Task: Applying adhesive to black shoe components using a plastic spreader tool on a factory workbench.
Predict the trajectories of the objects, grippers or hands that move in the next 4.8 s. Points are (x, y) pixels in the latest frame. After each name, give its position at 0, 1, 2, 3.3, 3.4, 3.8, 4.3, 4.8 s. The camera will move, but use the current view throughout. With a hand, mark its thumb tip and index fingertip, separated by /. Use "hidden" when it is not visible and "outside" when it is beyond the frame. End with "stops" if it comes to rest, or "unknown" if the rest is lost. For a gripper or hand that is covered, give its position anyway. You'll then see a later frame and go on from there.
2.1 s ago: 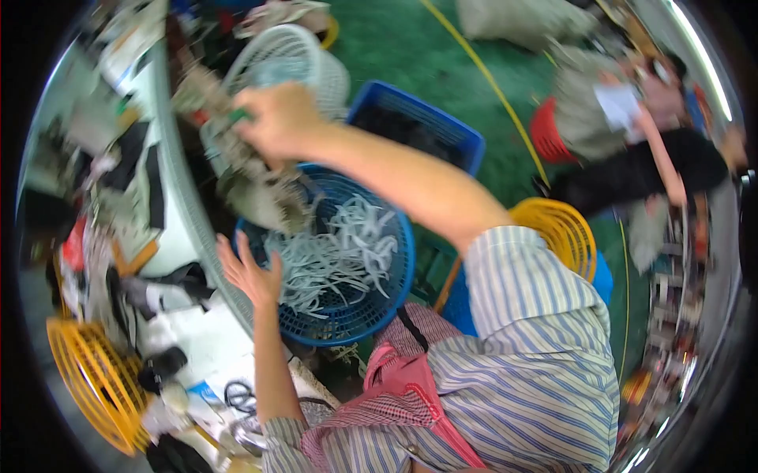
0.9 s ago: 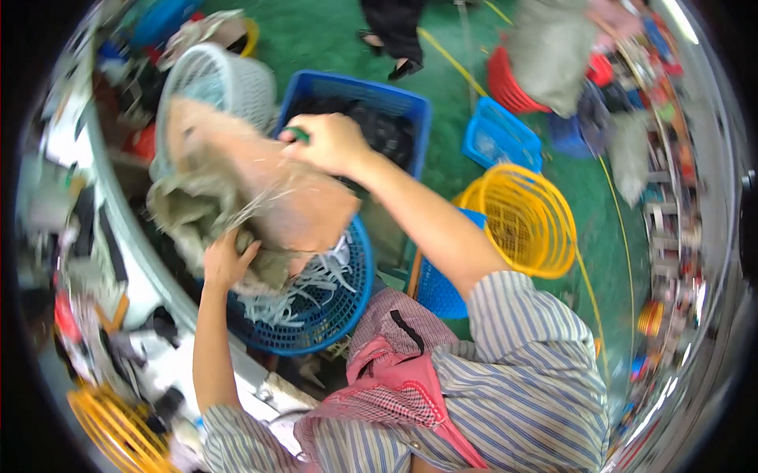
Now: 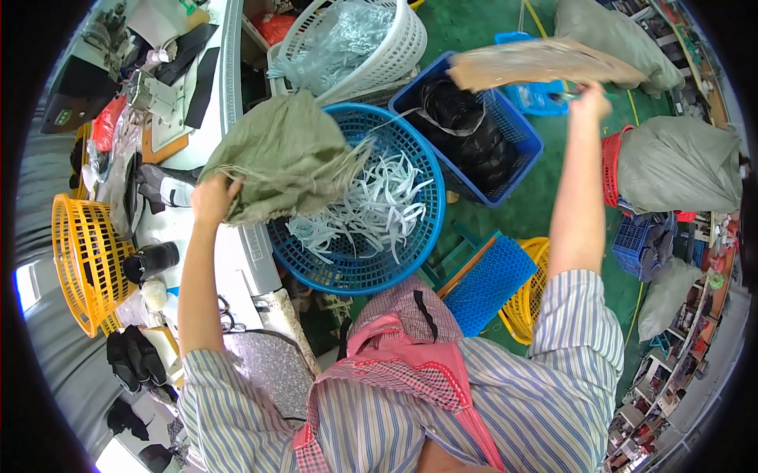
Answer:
green plastic glue spreader: hidden (638, 312) (188, 271) (272, 385) (258, 391) (192, 408) (198, 409) (264, 422)
glue-stained cardboard sheet: (545, 65) (347, 143) (287, 313) (292, 368) stops
olive green woven sack: (284, 160) (242, 377) (242, 377) (242, 377) (242, 377) hidden hidden hidden
black shoe upper piece: hidden (259, 423) (260, 448) (269, 437) (272, 438) (278, 444) (295, 456) (299, 429)
left hand: (242, 179)/(227, 184) (353, 278)/(309, 243) (265, 462)/(255, 449) (269, 454)/(261, 448) (274, 456)/(266, 451) (286, 451)/(273, 454) (300, 464)/(290, 467) (316, 424)/(304, 422)
right hand: (586, 78)/(592, 81) (594, 306)/(614, 276) (206, 279)/(200, 272) (277, 381)/(270, 379) (268, 388)/(260, 384) (177, 414)/(183, 405) (201, 413)/(199, 413) (271, 425)/(269, 424)

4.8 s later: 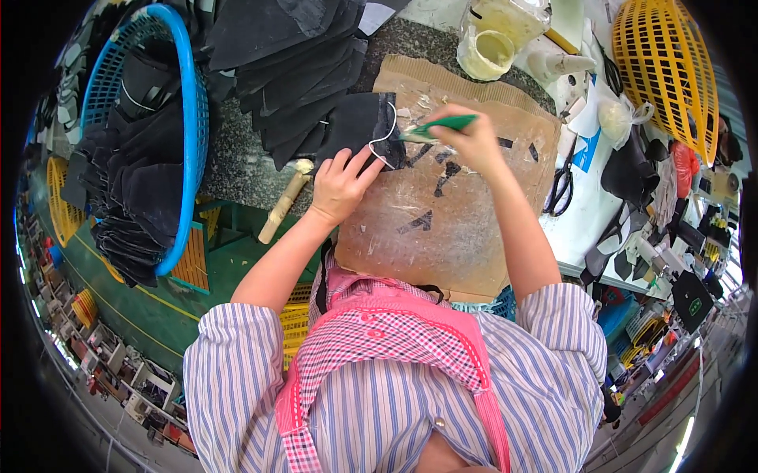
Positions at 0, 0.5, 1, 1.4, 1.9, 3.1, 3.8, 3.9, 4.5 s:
green plastic glue spreader: (444, 124) (441, 109) (515, 104) (527, 73) (439, 139) (395, 106) (453, 177) (458, 178) (516, 157)
black shoe upper piece: (362, 130) (368, 131) (362, 110) (361, 145) (374, 144) (354, 148) (399, 163) (392, 136) hidden
left hand: (369, 174)/(383, 160) (380, 174)/(374, 153) (352, 134)/(354, 122) (352, 121)/(348, 110) (363, 152)/(356, 108) (254, 59)/(252, 41) (368, 162)/(360, 149) (355, 142)/(344, 133) (388, 201)/(389, 163)
right hand: (433, 129)/(430, 121) (430, 113)/(428, 109) (499, 101)/(502, 96) (514, 70)/(517, 75) (436, 144)/(437, 145) (405, 115)/(404, 110) (456, 181)/(456, 176) (459, 181)/(460, 177) (517, 171)/(519, 151)

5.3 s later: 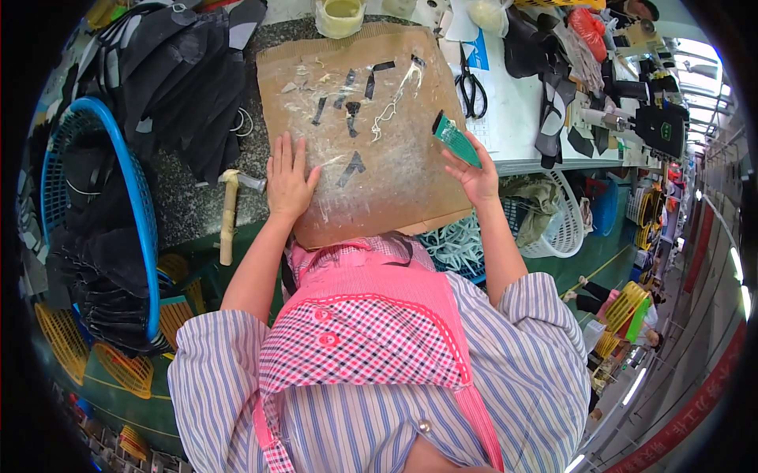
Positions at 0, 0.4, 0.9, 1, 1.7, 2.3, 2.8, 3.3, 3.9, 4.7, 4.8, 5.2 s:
green plastic glue spreader: (457, 141) (453, 103) (426, 86) (426, 130) (393, 55) (394, 123) (429, 141) (451, 83) (432, 93) (396, 48) (395, 54) (390, 149)
right hand: (476, 149)/(468, 136) (450, 117)/(450, 117) (425, 110)/(439, 106) (425, 153)/(438, 148) (397, 67)/(400, 52) (400, 143)/(399, 124) (453, 152)/(441, 142) (458, 85)/(452, 80) (429, 114)/(442, 104) (406, 68)/(404, 51) (397, 82)/(398, 66) (406, 182)/(400, 159)

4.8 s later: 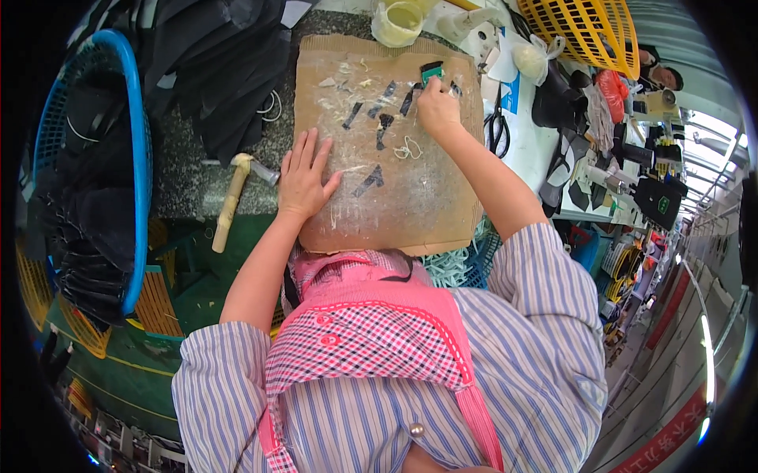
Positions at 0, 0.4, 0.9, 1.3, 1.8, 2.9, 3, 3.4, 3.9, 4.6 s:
green plastic glue spreader: (432, 76) (405, 169) (437, 116) (423, 111) (439, 177) (473, 149) (468, 131) (402, 98) (394, 51) (424, 23)
stack of black shoe pieces: (223, 61) (223, 61) (223, 61) (223, 61) (223, 61) (223, 61) (223, 61) (223, 61) (223, 61) (200, 34)
left hand: (336, 175)/(328, 141) (339, 174)/(333, 140) (350, 167)/(348, 138) (356, 179)/(356, 148) (401, 176)/(405, 131) (422, 184)/(428, 161) (406, 177)/(412, 165) (248, 156)/(256, 139) (189, 41)/(158, 20) (164, 0)/(161, 9)
right hand: (428, 104)/(432, 88) (413, 204)/(412, 180) (433, 122)/(434, 122) (425, 142)/(430, 131) (442, 189)/(432, 174) (480, 154)/(481, 130) (477, 141)/(471, 119) (415, 90)/(416, 93) (414, 35)/(402, 35) (433, 11)/(433, 15)

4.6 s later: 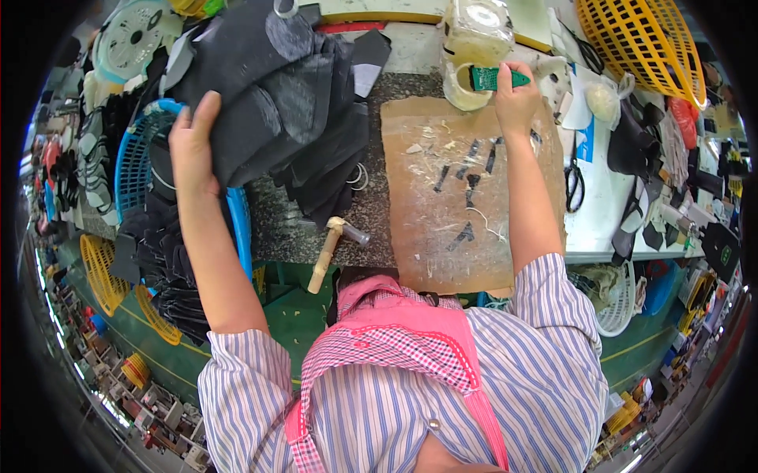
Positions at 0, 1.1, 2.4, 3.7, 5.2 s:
green plastic glue spreader: (497, 79) (450, 90) stops
stack of black shoe pieces: (278, 106) (342, 112) (298, 129) (226, 155) (166, 318)
left hand: (229, 94)/(228, 91) (352, 166)/(289, 147) (220, 175)/(237, 161) (206, 198)/(223, 164) (168, 338)/(174, 321)
right hand: (505, 65)/(506, 67) (384, 128)/(381, 119) (344, 94)/(337, 104) (261, 106)/(254, 105) (197, 228)/(189, 222)

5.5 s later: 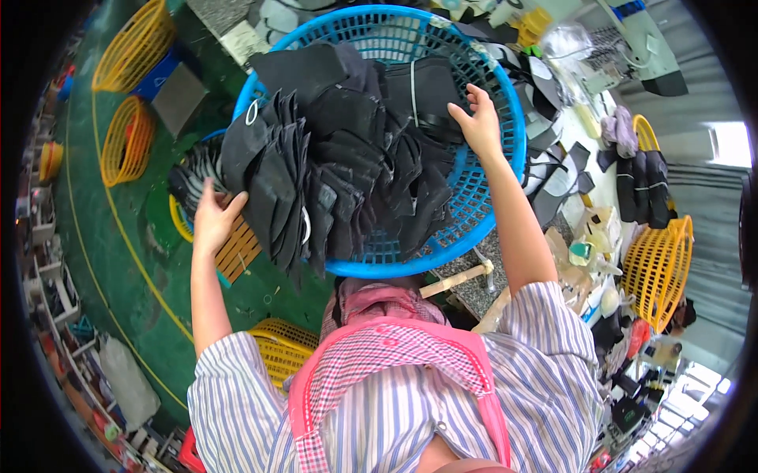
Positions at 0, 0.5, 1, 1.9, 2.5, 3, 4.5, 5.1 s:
green plastic glue spreader: (579, 251) (579, 251) (579, 251) (579, 251) (579, 251) (579, 251) (579, 251) (593, 260)
stack of black shoe pieces: (270, 177) (288, 150) (340, 147) stops
black shoe upper piece: (308, 71) (308, 71) (308, 71) (547, 239) (563, 273) (563, 276) (520, 278) (527, 275)
left hand: (241, 196)/(215, 179) (280, 171)/(271, 152) (206, 180)/(206, 149) (541, 221)/(547, 207) (561, 259)/(559, 248) (577, 262)/(568, 236) (530, 255)/(534, 241) (528, 265)/(531, 255)
right hand: (451, 106)/(472, 88) (433, 104)/(459, 96) (383, 72)/(403, 48) (582, 257)/(578, 219) (579, 284)/(587, 286) (565, 285)/(571, 280) (544, 269)/(544, 263) (592, 257)/(597, 253)

